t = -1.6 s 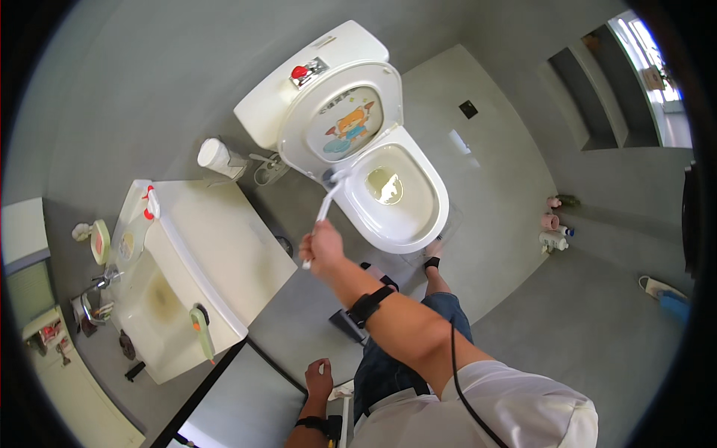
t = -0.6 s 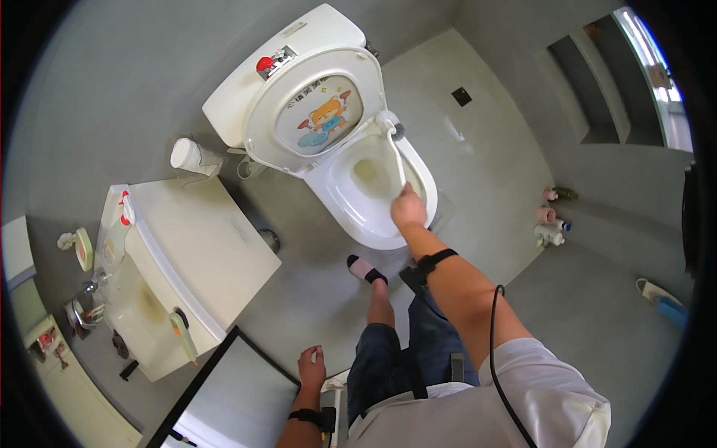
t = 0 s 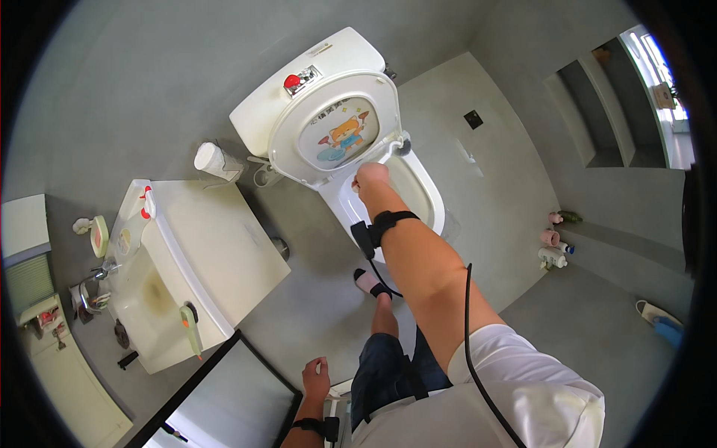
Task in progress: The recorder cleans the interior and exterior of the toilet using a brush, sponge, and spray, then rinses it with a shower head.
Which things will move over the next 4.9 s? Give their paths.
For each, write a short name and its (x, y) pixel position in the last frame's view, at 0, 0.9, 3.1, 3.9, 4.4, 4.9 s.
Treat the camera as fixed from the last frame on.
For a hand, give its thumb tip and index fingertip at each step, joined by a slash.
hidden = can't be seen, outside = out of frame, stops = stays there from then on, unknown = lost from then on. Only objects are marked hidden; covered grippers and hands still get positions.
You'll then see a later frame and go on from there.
white long-handled toilet brush: (385, 156) (339, 208) (391, 193) (398, 168) (425, 252) (407, 173)
left hand: (326, 359)/(323, 358) (321, 367)/(320, 365) (379, 338)/(379, 335) (368, 347)/(368, 346) (363, 354)/(365, 353) (356, 354)/(356, 353)
right hand: (364, 168)/(359, 172) (328, 225)/(324, 227) (394, 224)/(392, 216) (429, 175)/(421, 164) (443, 271)/(442, 270) (427, 187)/(436, 189)

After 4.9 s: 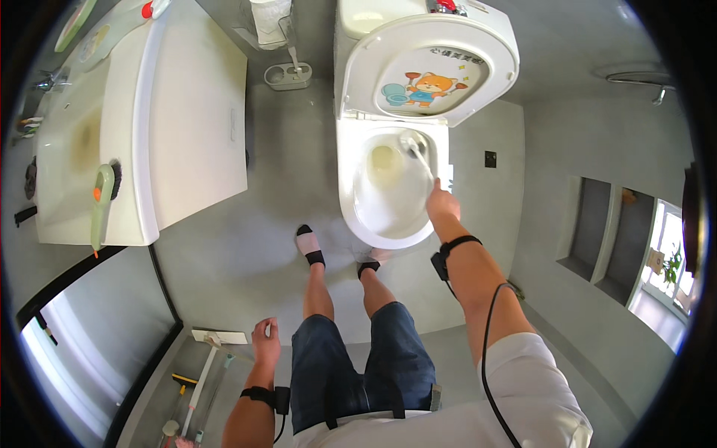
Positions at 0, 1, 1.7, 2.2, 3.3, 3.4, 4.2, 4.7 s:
white long-handled toilet brush: (423, 164) (380, 190) (395, 220) (390, 173) (380, 193) (383, 194) (384, 190) (394, 183)
left hand: (273, 322)/(272, 320) (265, 326)/(265, 326) (259, 310)/(259, 308) (271, 304)/(270, 302) (274, 296)/(274, 295) (276, 296)/(276, 294) (269, 303)/(269, 303) (267, 296)/(266, 295)
right hand: (437, 188)/(439, 195) (389, 204)/(384, 206) (412, 250)/(412, 243) (401, 185)/(402, 193) (389, 210)/(382, 212) (391, 211)/(385, 213) (391, 208)/(392, 208) (406, 208)/(409, 199)

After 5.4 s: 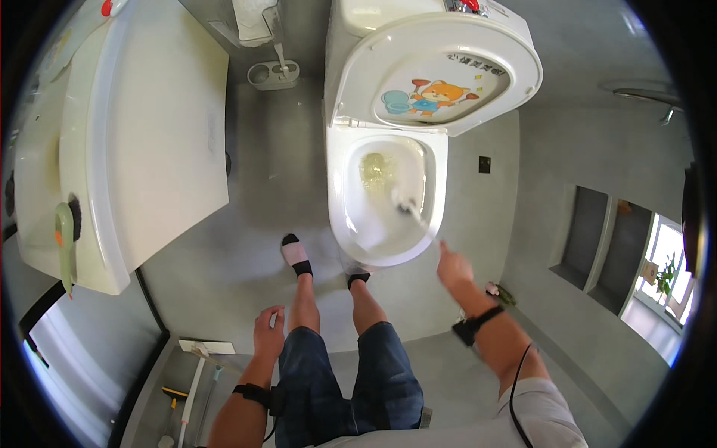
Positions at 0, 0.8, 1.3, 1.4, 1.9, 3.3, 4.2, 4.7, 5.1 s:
white long-handled toilet brush: (422, 224) (422, 188) (379, 237) (393, 258) (418, 243) (404, 215) (407, 212) (405, 203) (448, 182)
left hand: (281, 312)/(280, 309) (282, 312)/(282, 308) (270, 314)/(270, 310) (272, 313)/(272, 309) (277, 318)/(277, 314) (305, 321)/(304, 316) (285, 320)/(283, 316) (279, 323)/(279, 319) (296, 317)/(294, 314)
right hand: (447, 256)/(444, 238) (413, 232)/(420, 217) (409, 279)/(399, 254) (436, 290)/(423, 270) (447, 256)/(445, 250) (418, 245)/(419, 240) (427, 260)/(427, 245) (419, 243)/(423, 230) (412, 215)/(409, 214)

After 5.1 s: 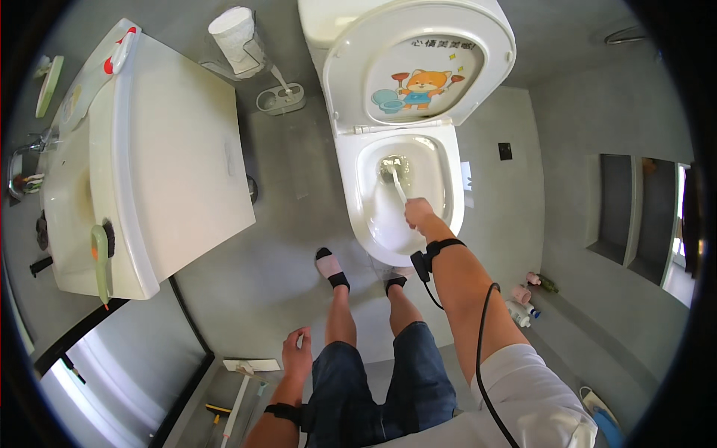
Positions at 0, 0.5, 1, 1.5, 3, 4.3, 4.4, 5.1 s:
white long-handled toilet brush: (400, 189) (373, 263) (356, 259) (349, 241) (369, 268) (441, 265) (409, 258) (218, 136)
white toilet seat ring: (419, 68) (419, 68) (419, 68) (419, 68) (409, 145) (346, 215) stops
left hand: (281, 347)/(280, 345) (280, 348)/(276, 346) (266, 348)/(261, 345) (285, 334)/(280, 325) (384, 197)/(376, 139) (337, 305)/(334, 283) (336, 303)/(332, 281) (256, 310)/(247, 295)
right hand: (373, 229)/(371, 229) (396, 292)/(390, 273) (381, 287)/(376, 274) (369, 275)/(363, 272) (391, 295)/(386, 296) (463, 316)/(452, 302) (437, 314)/(423, 300) (219, 142)/(218, 143)

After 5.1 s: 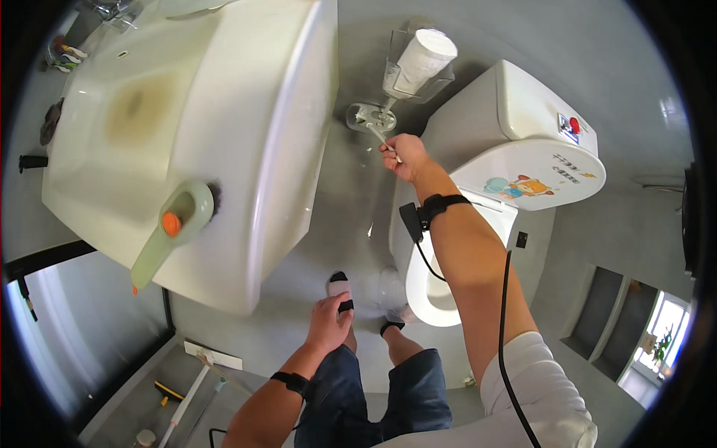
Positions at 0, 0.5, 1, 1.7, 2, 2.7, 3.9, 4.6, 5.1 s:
white long-handled toilet brush: (376, 132) (384, 113) (368, 112) stops
green scrub brush with orange button: (171, 232) (171, 232) (171, 232) (553, 300) (577, 303) (571, 192) (552, 210) (503, 207) (444, 204)
left hand: (350, 313)/(347, 296) (346, 317)/(343, 301) (173, 274)/(138, 232) (513, 309)/(502, 313) (542, 295)/(535, 317) (483, 188)/(479, 179) (430, 226)/(429, 223) (394, 258)/(392, 255) (398, 277)/(396, 274)
right hand: (387, 142)/(385, 142) (394, 115)/(405, 114) (363, 250)/(359, 238) (535, 306)/(520, 281) (560, 287)/(550, 266) (535, 184)/(549, 186) (528, 202)/(532, 206) (484, 210)/(489, 210) (432, 206)/(431, 215)

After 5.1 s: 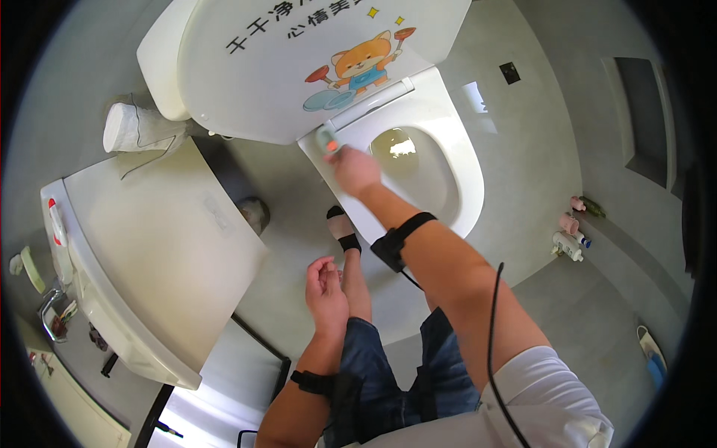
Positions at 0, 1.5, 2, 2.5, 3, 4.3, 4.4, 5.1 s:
green scrub brush with orange button: (334, 149) (472, 197) (345, 153) (393, 235) (485, 201) (489, 309) (497, 325) (184, 312)
left hand: (330, 266)/(332, 260) (344, 264)/(344, 259) (318, 270)/(319, 265) (311, 270)/(315, 266) (350, 277)/(351, 273) (442, 354)/(438, 334) (448, 362)/(445, 340) (205, 336)/(210, 329)
right hand: (336, 153)/(350, 156) (474, 201)/(479, 198) (348, 158)/(361, 151) (404, 236)/(406, 231) (487, 204)/(495, 202) (486, 310)/(468, 310) (491, 327)/(469, 326) (511, 337)/(508, 322)

